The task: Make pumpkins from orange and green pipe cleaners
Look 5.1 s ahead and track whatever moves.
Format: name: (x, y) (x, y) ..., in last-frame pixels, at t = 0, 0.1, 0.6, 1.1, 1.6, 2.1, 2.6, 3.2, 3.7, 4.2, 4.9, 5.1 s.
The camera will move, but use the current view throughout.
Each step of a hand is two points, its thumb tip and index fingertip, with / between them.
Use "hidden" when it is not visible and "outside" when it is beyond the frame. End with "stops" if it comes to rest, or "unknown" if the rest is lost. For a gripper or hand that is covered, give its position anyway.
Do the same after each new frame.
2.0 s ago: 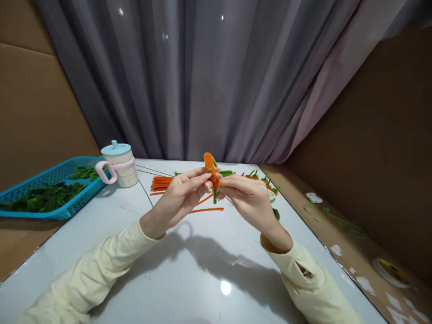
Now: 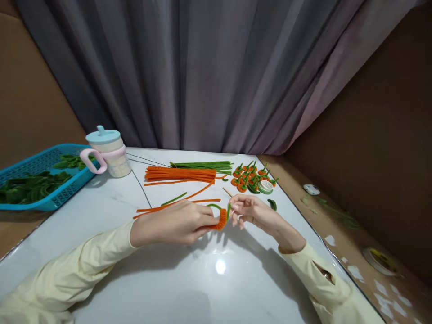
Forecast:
orange pipe cleaner coil with green stem: (221, 219) (220, 216) (220, 219) (218, 224) (216, 225) (216, 228) (219, 230) (217, 235) (217, 218) (209, 210) stops
left hand: (210, 227)/(216, 233) (209, 224)/(213, 231) (216, 220)/(221, 218) (215, 224)/(216, 224) (213, 224)/(216, 228) (212, 226)/(216, 232) (215, 224)/(213, 232) (216, 228)/(217, 232) (220, 209)/(217, 217) (212, 195)/(216, 207) (213, 208)/(215, 209) (207, 204)/(209, 207)
right hand: (231, 204)/(232, 206) (231, 201)/(229, 204) (220, 216)/(221, 222) (221, 225)/(215, 220) (229, 224)/(218, 227) (229, 227)/(220, 234) (221, 230)/(215, 233) (223, 231)/(219, 238) (218, 222)/(219, 215) (217, 228)/(215, 231) (224, 220)/(220, 225) (224, 221)/(221, 227)

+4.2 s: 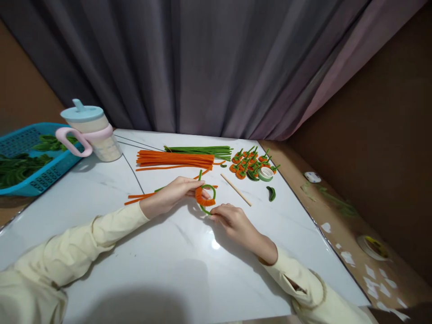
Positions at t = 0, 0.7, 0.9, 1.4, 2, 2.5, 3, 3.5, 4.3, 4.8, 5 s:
orange pipe cleaner coil with green stem: (204, 197) (203, 196) (201, 198) (197, 193) (195, 193) (202, 196) (209, 205) (212, 203) (213, 210) stops
left hand: (208, 182)/(212, 194) (208, 195)/(211, 196) (202, 191)/(204, 194) (198, 194)/(200, 199) (198, 194)/(196, 203) (208, 196)/(205, 203) (215, 196)/(217, 208) (215, 202)/(208, 213) (216, 209)/(206, 220) (213, 211)/(204, 219) (213, 212)/(207, 220)
right hand: (212, 215)/(210, 219) (221, 208)/(216, 213) (220, 208)/(216, 214) (220, 210)/(216, 216) (223, 208)/(218, 214) (214, 206)/(211, 196) (218, 208)/(209, 207) (215, 207)/(212, 207) (218, 211)/(215, 215) stops

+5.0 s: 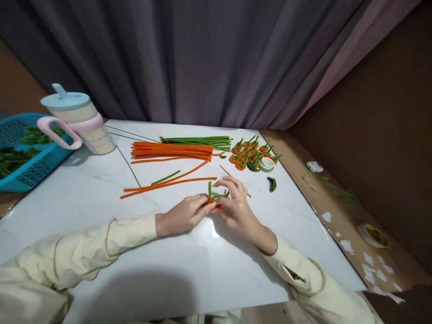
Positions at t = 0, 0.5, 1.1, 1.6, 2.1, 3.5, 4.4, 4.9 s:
orange pipe cleaner coil with green stem: (214, 202) (214, 197) (215, 188) (213, 188) (216, 189) (216, 189) (214, 190) (210, 185)
left hand: (213, 204)/(206, 213) (214, 198)/(209, 208) (212, 190)/(213, 184) (209, 187)/(210, 185) (215, 187)/(217, 193) (216, 187)/(214, 194) (213, 174)/(217, 188) (214, 185)/(212, 187)
right hand: (215, 203)/(213, 207) (215, 201)/(210, 198) (217, 190)/(219, 191) (213, 192)/(215, 191) (218, 188)/(218, 191) (219, 189)/(220, 195) (219, 190)/(219, 196) (212, 197)/(210, 195)

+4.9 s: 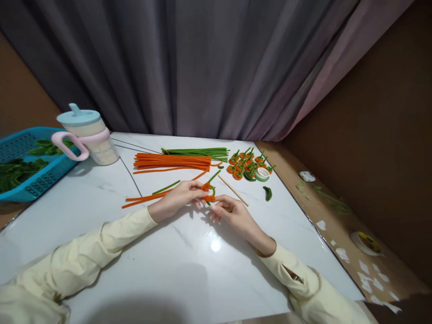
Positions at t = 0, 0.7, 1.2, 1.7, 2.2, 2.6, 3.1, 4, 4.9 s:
orange pipe cleaner coil with green stem: (209, 193) (203, 203) (200, 196) (202, 203) (198, 202) (199, 204) (198, 203) (200, 205) (197, 191)
left hand: (212, 194)/(211, 196) (202, 206)/(202, 210) (200, 198)/(203, 202) (199, 201)/(202, 209) (195, 202)/(209, 207) (197, 206)/(205, 208) (197, 204)/(206, 205) (201, 203)/(208, 203) (198, 188)/(193, 194)
right hand: (211, 205)/(209, 204) (210, 214)/(210, 218) (216, 209)/(216, 213) (216, 199)/(209, 195) (221, 207)/(215, 214) (199, 209)/(200, 196) (203, 204)/(201, 204) (200, 211)/(197, 202) (200, 194)/(197, 191)

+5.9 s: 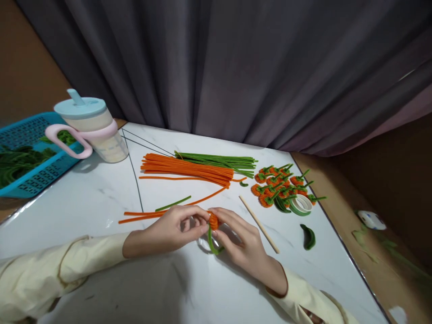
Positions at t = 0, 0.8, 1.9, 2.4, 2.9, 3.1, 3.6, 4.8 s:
orange pipe cleaner coil with green stem: (213, 221) (212, 226) (206, 219) (220, 199) (231, 166) (227, 168) (226, 169) (238, 172)
left hand: (209, 228)/(211, 226) (202, 230)/(208, 231) (211, 217)/(213, 220) (220, 198)/(227, 206) (236, 162)/(240, 171) (231, 169)/(235, 178) (235, 171)/(230, 177) (245, 161)/(244, 151)
right hand: (216, 230)/(210, 212) (216, 235)/(210, 219) (219, 229)/(214, 231) (236, 205)/(231, 210) (252, 182)/(258, 193) (230, 186)/(239, 177) (254, 172)/(238, 189) (246, 170)/(231, 174)

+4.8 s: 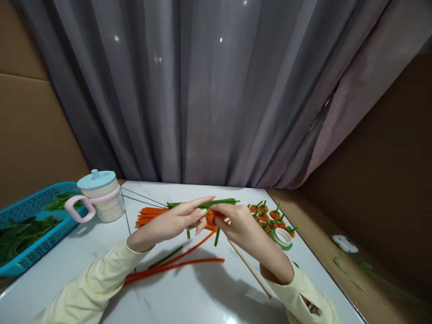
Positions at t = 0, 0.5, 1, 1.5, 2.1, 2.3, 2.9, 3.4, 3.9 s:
orange pipe cleaner coil with green stem: (212, 217) (212, 218) (214, 219) (210, 219) (210, 220) (209, 222) (208, 225) (208, 228) (206, 227)
left hand: (211, 209)/(216, 200) (205, 200)/(210, 187) (203, 206)/(206, 208) (206, 212)/(203, 224) (207, 210)/(201, 222) (208, 211)/(203, 222) (204, 215)/(203, 227) (200, 219)/(200, 231) (201, 217)/(203, 225)
right hand: (218, 215)/(208, 219) (219, 217)/(209, 221) (218, 219)/(211, 220) (217, 213)/(211, 219) (217, 214)/(207, 216) (216, 216)/(208, 221) (213, 219)/(210, 226) (214, 223)/(211, 232) (213, 225)/(207, 230)

